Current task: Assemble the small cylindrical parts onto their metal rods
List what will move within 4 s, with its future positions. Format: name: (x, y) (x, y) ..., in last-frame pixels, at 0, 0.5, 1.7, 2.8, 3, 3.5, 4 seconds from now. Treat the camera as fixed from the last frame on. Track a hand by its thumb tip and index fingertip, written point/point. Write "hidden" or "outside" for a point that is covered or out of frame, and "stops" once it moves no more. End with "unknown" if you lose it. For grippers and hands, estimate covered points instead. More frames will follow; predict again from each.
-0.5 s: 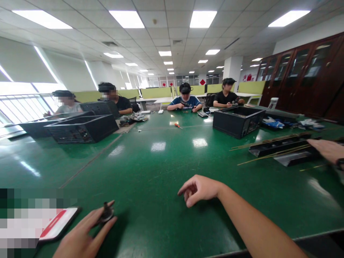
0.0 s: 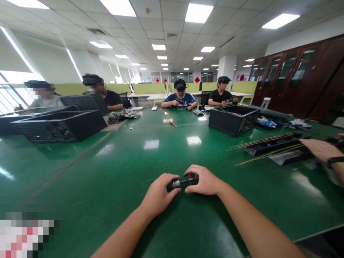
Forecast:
right hand: (186, 193)/(184, 176) (184, 191)/(183, 190) (185, 189)/(184, 188) (186, 189)/(184, 187) (186, 188)/(185, 187) stops

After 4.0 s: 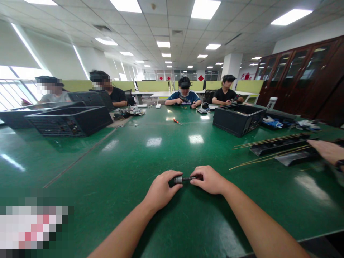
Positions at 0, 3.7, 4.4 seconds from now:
metal rod with round cylindrical base: (178, 180) (109, 216) (180, 186)
small dark cylindrical part: (197, 177) (106, 208) (193, 185)
left hand: (180, 185)/(183, 176) (125, 220)/(123, 209) (181, 191)/(187, 182)
right hand: (192, 182)/(190, 181) (189, 206)/(178, 193) (190, 193)/(187, 179)

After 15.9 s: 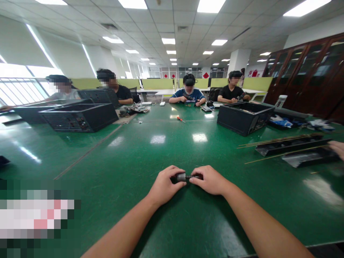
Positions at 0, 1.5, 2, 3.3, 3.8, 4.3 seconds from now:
metal rod with round cylindrical base: (181, 177) (180, 175) (180, 175) (153, 160) (131, 181) (82, 229)
small dark cylindrical part: (197, 176) (199, 175) (199, 174) (199, 171) (197, 173) (183, 198)
left hand: (185, 183)/(187, 174) (183, 182)/(184, 172) (182, 181)/(185, 172) (156, 158)/(154, 156) unknown
right hand: (191, 181)/(191, 180) (194, 180)/(193, 178) (194, 180)/(194, 178) (194, 175)/(193, 175) (192, 178)/(191, 177) (188, 200)/(181, 207)

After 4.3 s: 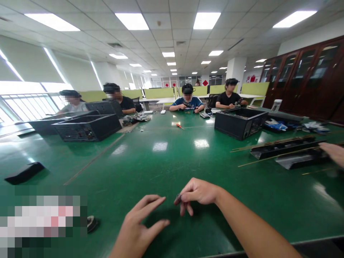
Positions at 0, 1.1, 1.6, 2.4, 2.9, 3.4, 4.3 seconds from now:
metal rod with round cylindrical base: (91, 224) (91, 224) (136, 197) (171, 175) (171, 175) (172, 173) (171, 173)
small dark cylindrical part: (178, 199) hidden hidden (179, 174) (182, 174) (183, 173) (183, 171)
right hand: (181, 200)/(176, 208) (183, 210)/(176, 205) (183, 212)/(176, 205) (184, 162)/(180, 164) (177, 180)/(176, 170) (178, 178)/(176, 174) (177, 174)/(177, 173)

